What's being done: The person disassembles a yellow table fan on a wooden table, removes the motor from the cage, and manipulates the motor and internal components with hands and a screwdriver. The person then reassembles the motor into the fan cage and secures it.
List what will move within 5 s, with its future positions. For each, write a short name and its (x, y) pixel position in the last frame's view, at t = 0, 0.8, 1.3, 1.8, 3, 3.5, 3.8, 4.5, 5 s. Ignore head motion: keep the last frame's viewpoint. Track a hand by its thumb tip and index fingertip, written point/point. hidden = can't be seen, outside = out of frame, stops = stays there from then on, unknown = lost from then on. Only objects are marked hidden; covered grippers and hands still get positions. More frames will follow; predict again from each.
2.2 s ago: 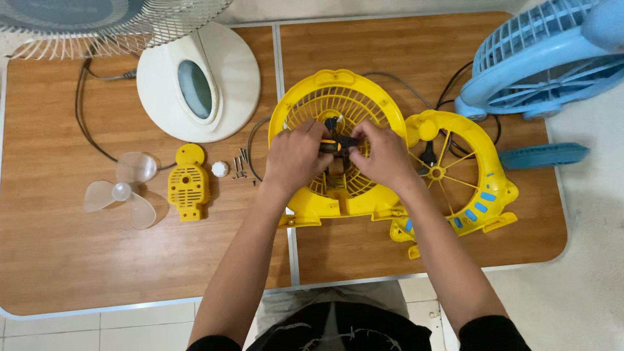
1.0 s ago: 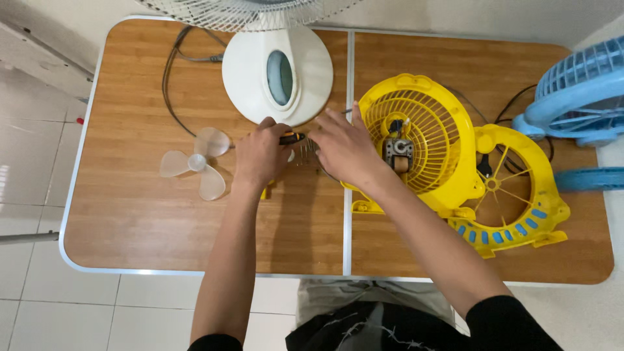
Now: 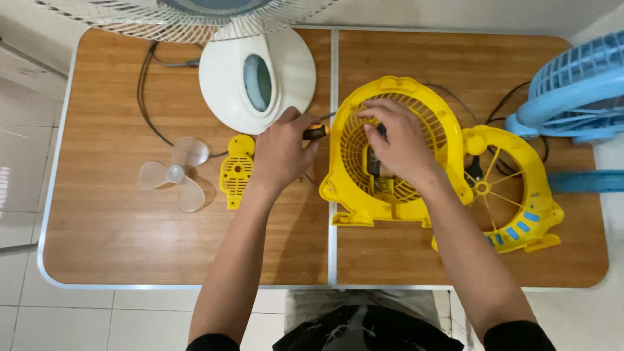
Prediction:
black and orange screwdriver: (311, 133) (394, 153) (398, 143) (340, 147) (229, 170) (229, 169) (258, 163) (385, 158) (385, 164)
silver motor rotor with shaft: hidden hidden hidden (358, 146) hidden hidden hidden (239, 161) (239, 161)
motor stator with copper coil: (376, 164) (376, 164) (376, 164) (376, 164) (376, 164) (376, 164) (376, 164) (389, 156) (384, 157)
left hand: (315, 142)/(316, 124) (391, 163)/(390, 148) (401, 149)/(400, 138) (350, 156)/(350, 140) (235, 175)/(227, 163) (239, 172)/(226, 147) (269, 168)/(258, 140) (391, 168)/(379, 151) (377, 171)/(376, 162)
right hand: (366, 126)/(362, 115) (403, 165)/(404, 146) (402, 157)/(404, 136) (349, 158)/(352, 135) (255, 194)/(252, 172) (256, 189)/(250, 158) (282, 176)/(270, 152) (395, 178)/(395, 151) (392, 179)/(392, 154)

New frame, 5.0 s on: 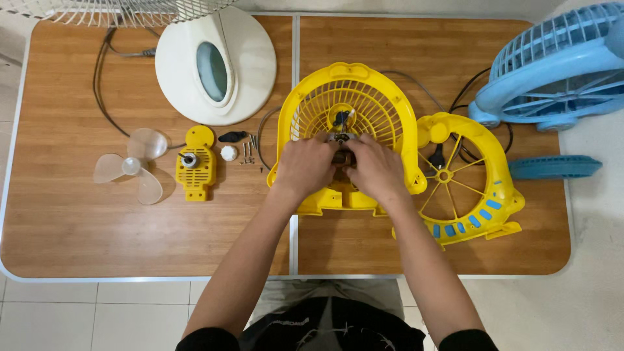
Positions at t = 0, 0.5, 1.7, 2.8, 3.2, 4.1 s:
black and orange screwdriver: (338, 157) (341, 157) (331, 167) (342, 188) (367, 191) (340, 204)
yellow rear fan cage: (346, 138) (348, 145) (342, 131) (351, 124) (344, 126) (340, 141)
left hand: (330, 165)/(330, 156) (344, 167)/(333, 153) (342, 173)/(331, 150) (347, 199)/(336, 183) (371, 198)/(359, 189) (352, 215)/(339, 195)
right hand: (347, 172)/(347, 146) (352, 168)/(352, 147) (386, 176)/(385, 165) (409, 194)/(421, 180) (394, 220)/(409, 197) (431, 193)/(429, 181)

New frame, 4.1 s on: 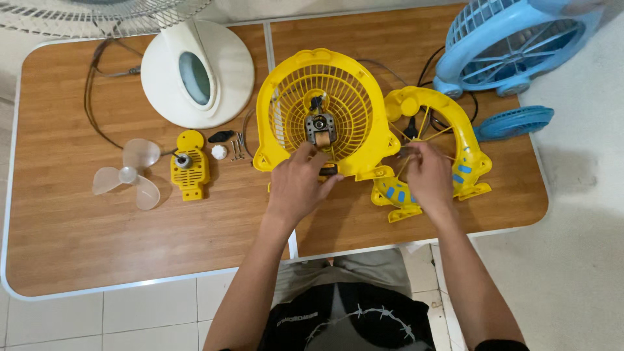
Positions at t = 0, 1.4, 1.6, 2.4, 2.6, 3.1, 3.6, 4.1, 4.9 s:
black and orange screwdriver: (327, 170) (235, 160) (218, 172) (201, 190) (221, 190) (223, 188) (220, 187) (211, 195) (211, 195)
left hand: (339, 179)/(325, 162) (249, 154)/(239, 154) (230, 164)/(226, 166) (212, 194)/(199, 182) (220, 202)/(218, 186) (222, 202)/(218, 181) (220, 197)/(213, 178) (205, 187)/(197, 173) (185, 172)/(158, 160)
right hand: (411, 154)/(408, 143) (298, 159)/(297, 139) (262, 179)/(255, 161) (227, 195)/(216, 170) (229, 194)/(220, 174) (230, 190)/(224, 180) (229, 187)/(221, 173) (225, 179)/(211, 163) (206, 166)/(192, 154)

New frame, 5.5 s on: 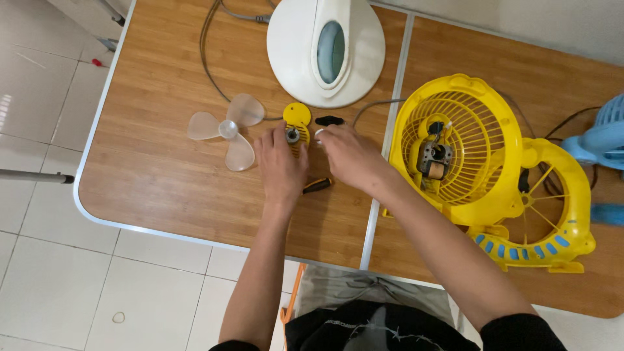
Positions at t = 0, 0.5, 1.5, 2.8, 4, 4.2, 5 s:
yellow rear fan cage: (454, 150) (454, 150) (454, 150) (454, 150) (454, 150) (454, 150) (438, 162)
silver motor rotor with shaft: (292, 135) (289, 137) (439, 147) (434, 160) stops
motor stator with copper coil: (434, 160) (434, 160) (434, 160) (434, 160) (434, 160) (434, 160) (430, 172)
left hand: (302, 147)/(283, 122) (297, 140)/(284, 122) (462, 162)/(470, 137) (450, 175)/(451, 152) (446, 164)/(452, 156) stops
right hand: (331, 148)/(320, 137) (327, 149)/(318, 141) (457, 149)/(455, 136) (458, 165)/(457, 156) (459, 164)/(459, 158) (460, 164)/(460, 157) (444, 168)/(435, 160)

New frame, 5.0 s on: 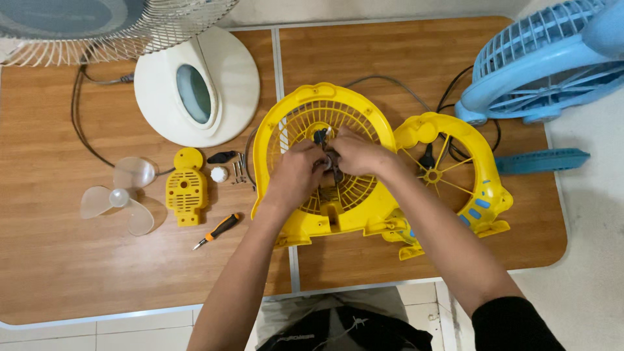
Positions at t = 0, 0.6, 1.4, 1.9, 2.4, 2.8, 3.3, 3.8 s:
left hand: (322, 166)/(324, 159) (321, 164)/(322, 160) (325, 182)/(318, 156) (328, 185)/(312, 164) (323, 184)/(316, 163) (316, 178)/(315, 165) (319, 171)/(320, 169) (325, 181)/(322, 174)
right hand: (341, 163)/(333, 157) (338, 162)/(328, 155) (340, 170)/(327, 158) (334, 172)/(328, 159) (333, 176)/(327, 162) (334, 175)/(330, 161) (337, 172)/(334, 164) (334, 165)/(332, 164)

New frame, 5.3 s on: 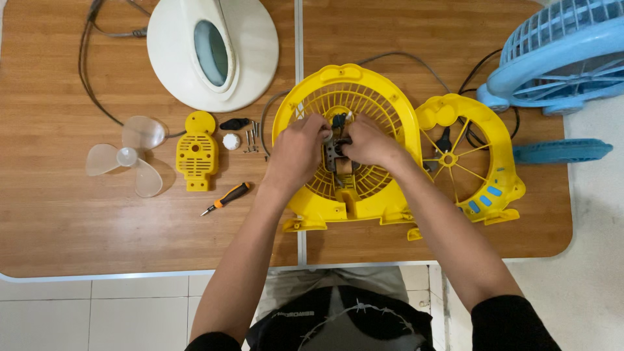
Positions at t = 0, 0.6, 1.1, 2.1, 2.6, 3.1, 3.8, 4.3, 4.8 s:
silver motor rotor with shaft: (326, 135) (326, 136) (320, 130) (330, 147) (333, 146) (331, 139) stops
left hand: (325, 132)/(322, 128) (326, 132)/(323, 128) (317, 127)/(316, 122) (324, 148)/(327, 140) (328, 147)/(330, 142) (328, 142)/(330, 135) (328, 139)/(325, 135) stops

